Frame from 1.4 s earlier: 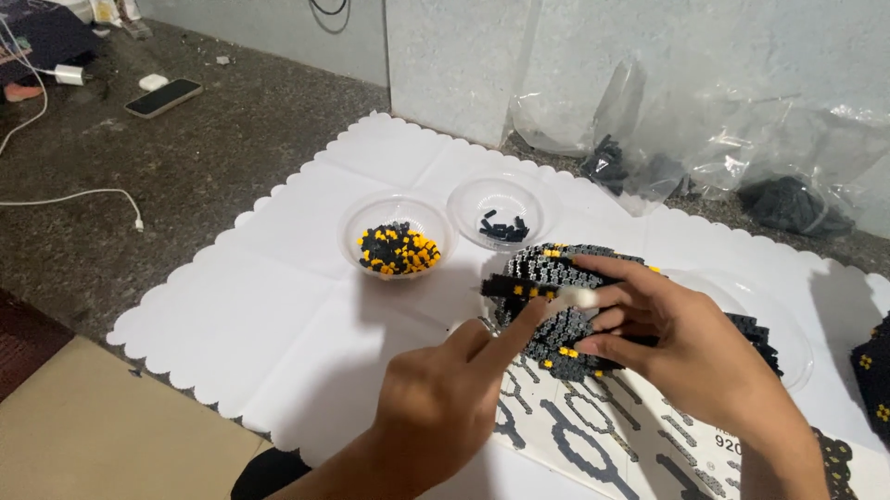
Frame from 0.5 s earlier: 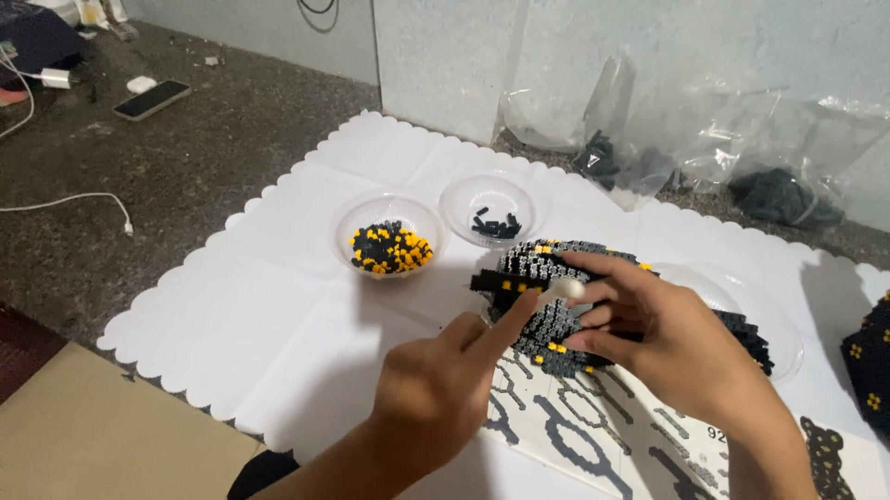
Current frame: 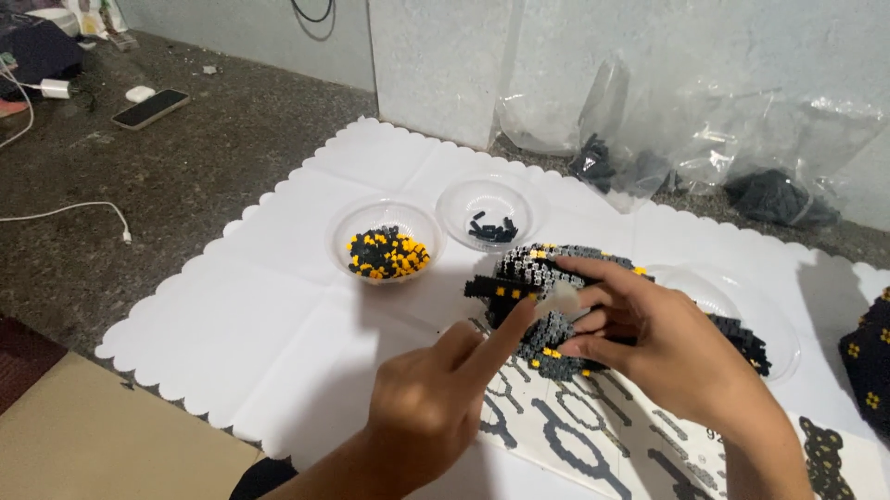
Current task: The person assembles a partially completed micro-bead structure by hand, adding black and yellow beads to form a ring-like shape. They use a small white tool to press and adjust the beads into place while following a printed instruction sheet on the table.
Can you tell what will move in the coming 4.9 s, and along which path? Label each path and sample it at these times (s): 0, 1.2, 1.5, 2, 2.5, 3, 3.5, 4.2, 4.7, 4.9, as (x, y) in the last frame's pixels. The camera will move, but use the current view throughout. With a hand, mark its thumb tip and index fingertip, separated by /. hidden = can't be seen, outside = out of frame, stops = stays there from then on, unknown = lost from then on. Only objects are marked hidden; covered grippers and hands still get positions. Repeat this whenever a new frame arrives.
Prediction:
black and yellow ring-shaped bead structure: (587, 310) (582, 307) (584, 302) (573, 285) (542, 280) (538, 282) (540, 281) (641, 284) (635, 286) (630, 292)
small white hammer tool: (544, 306) (421, 243) (427, 252) (426, 254) (431, 257) (440, 283) (435, 311) stops
left hand: (462, 349)/(522, 309) (399, 288)/(406, 247) (406, 295)/(414, 261) (403, 298)/(413, 263) (407, 301)/(418, 267) (425, 302)/(429, 285) (528, 385)/(482, 265) (588, 329)/(596, 265) (571, 328)/(583, 283) (575, 332)/(583, 289)
right hand: (574, 345)/(553, 267) (584, 352)/(558, 265) (637, 340)/(595, 262) (659, 297)/(634, 231) (603, 279)/(588, 213) (581, 293)/(595, 202) (565, 302)/(581, 210) (599, 355)/(759, 279) (659, 351)/(668, 319) (632, 325)/(626, 309)

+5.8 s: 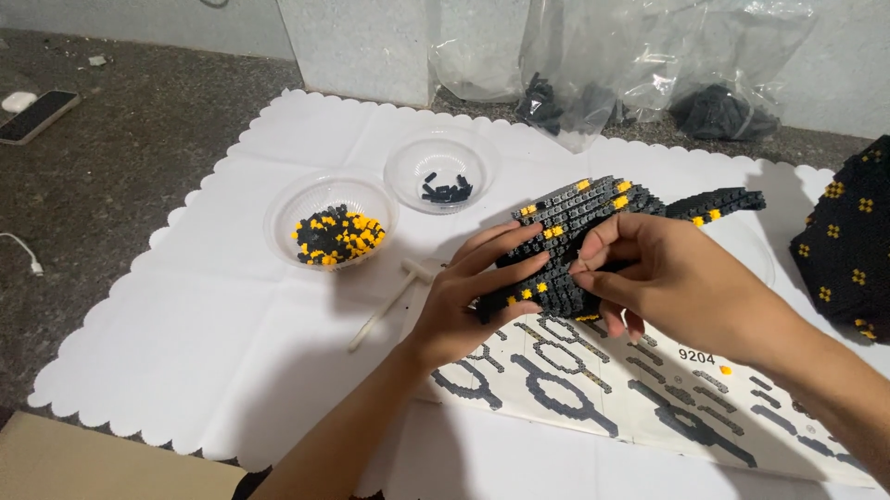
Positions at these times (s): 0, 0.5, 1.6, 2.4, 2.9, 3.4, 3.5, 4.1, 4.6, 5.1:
black and yellow ring-shaped bead structure: (590, 249) (587, 248) (583, 250) (582, 247) (593, 248) (589, 240) (586, 238) (583, 244) (590, 248) (569, 247)
left hand: (540, 299)/(544, 260) (539, 300)/(544, 260) (538, 300)/(540, 260) (533, 297)/(538, 253) (534, 298)/(541, 251) (518, 276)/(517, 233) (512, 274)/(511, 230) (498, 257)/(502, 229) (504, 262)/(508, 221) (497, 269)/(498, 224)
right hand: (580, 274)/(584, 275) (580, 274)/(583, 272) (571, 276)/(585, 289) (550, 269)/(574, 269) (742, 195)/(774, 178) (689, 258)/(667, 227) (674, 264)/(664, 225) (702, 260)/(713, 254) (726, 255)/(798, 249) (572, 261)/(559, 227)

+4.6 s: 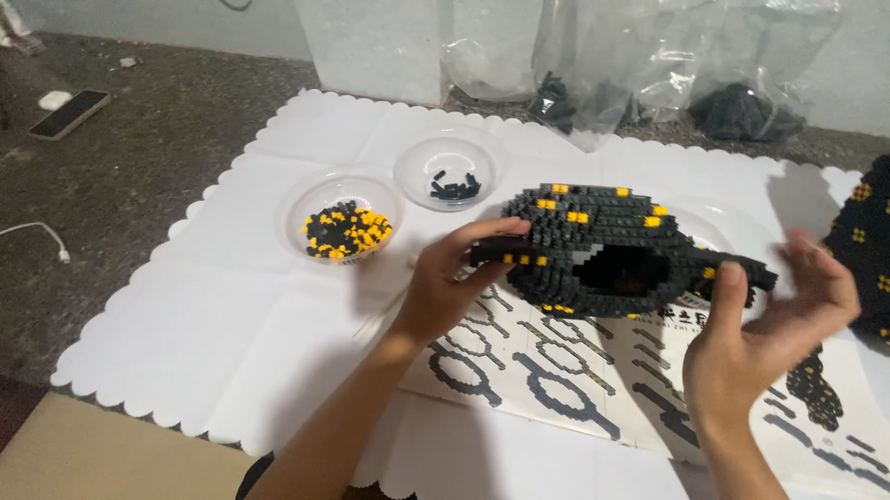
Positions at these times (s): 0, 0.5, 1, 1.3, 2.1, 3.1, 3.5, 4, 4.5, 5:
black and yellow ring-shaped bead structure: (598, 251) (577, 250) (592, 252) (588, 243) (577, 241) (588, 247) stops
left hand: (511, 264)/(516, 223) (504, 271)/(506, 226) (431, 204)/(448, 194) (329, 210)/(348, 198) (418, 196)/(443, 189) (503, 249)/(509, 223) stops
right hand: (739, 262)/(814, 256) (579, 264)/(566, 230) (579, 278)/(569, 250) (569, 279)/(564, 225) (567, 271)/(578, 223) (734, 266)/(679, 232) (699, 263)/(682, 233) (692, 250)/(677, 227) (770, 280)/(688, 246) (699, 273)/(676, 238)

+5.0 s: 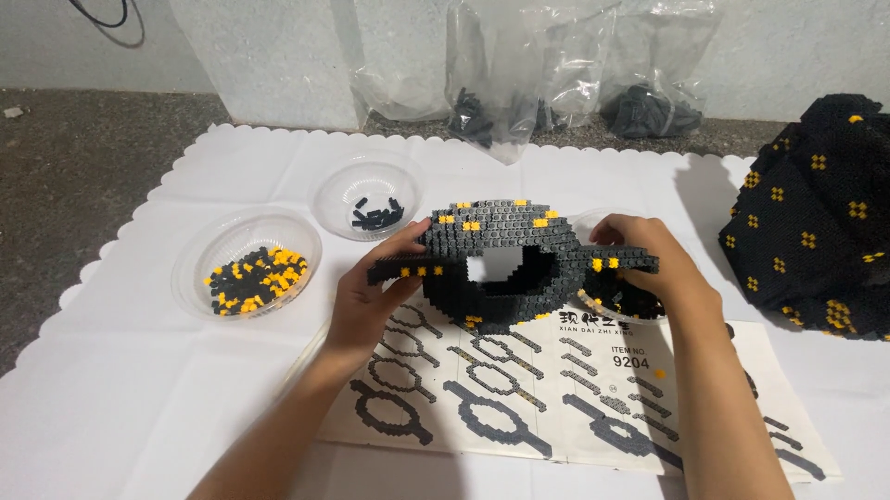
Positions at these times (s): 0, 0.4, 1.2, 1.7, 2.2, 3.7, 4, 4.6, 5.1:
black and yellow ring-shaped bead structure: (502, 265) (501, 264) (492, 268) (470, 263) (479, 267) (483, 262) stops
small black bead piece: hidden hidden (648, 171) (475, 251) (459, 267) hidden hidden hidden hidden
left hand: (422, 275)/(423, 246) (423, 274)/(424, 246) (416, 287)/(408, 252) (416, 285)/(398, 255) (447, 280)/(455, 263) (437, 287)/(438, 278) stops
right hand: (618, 269)/(595, 238) (612, 255)/(591, 238) (663, 175)/(657, 171) (490, 248)/(482, 250) (471, 261)/(466, 262) (497, 288)/(480, 259) stops

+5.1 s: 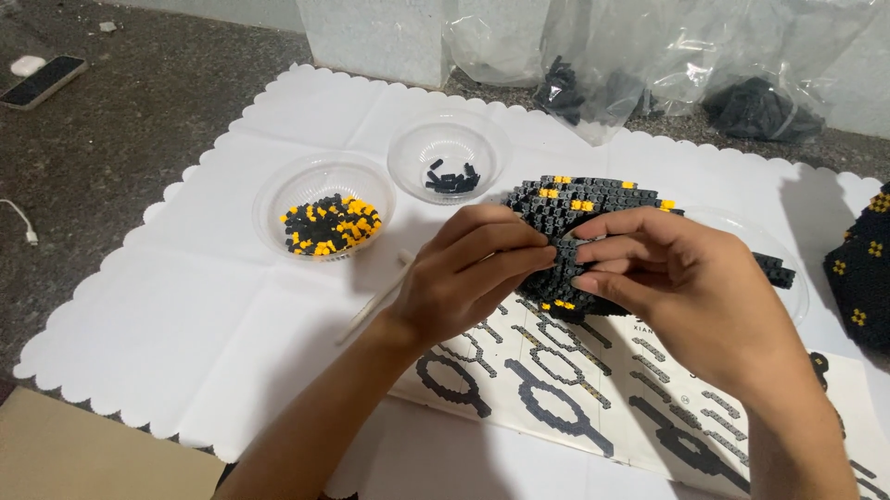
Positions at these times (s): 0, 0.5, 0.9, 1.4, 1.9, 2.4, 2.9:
left hand: (545, 262)/(550, 253) (543, 266)/(550, 253) (534, 264)/(551, 254) (537, 258)/(550, 251) (544, 254)/(550, 248) (544, 252)/(547, 247) (504, 246)/(507, 206)
right hand: (599, 279)/(582, 243) (598, 278)/(581, 243) (602, 279)/(582, 244) (593, 278)/(577, 239) (594, 276)/(577, 234) (590, 277)/(575, 233) (585, 274)/(576, 225)

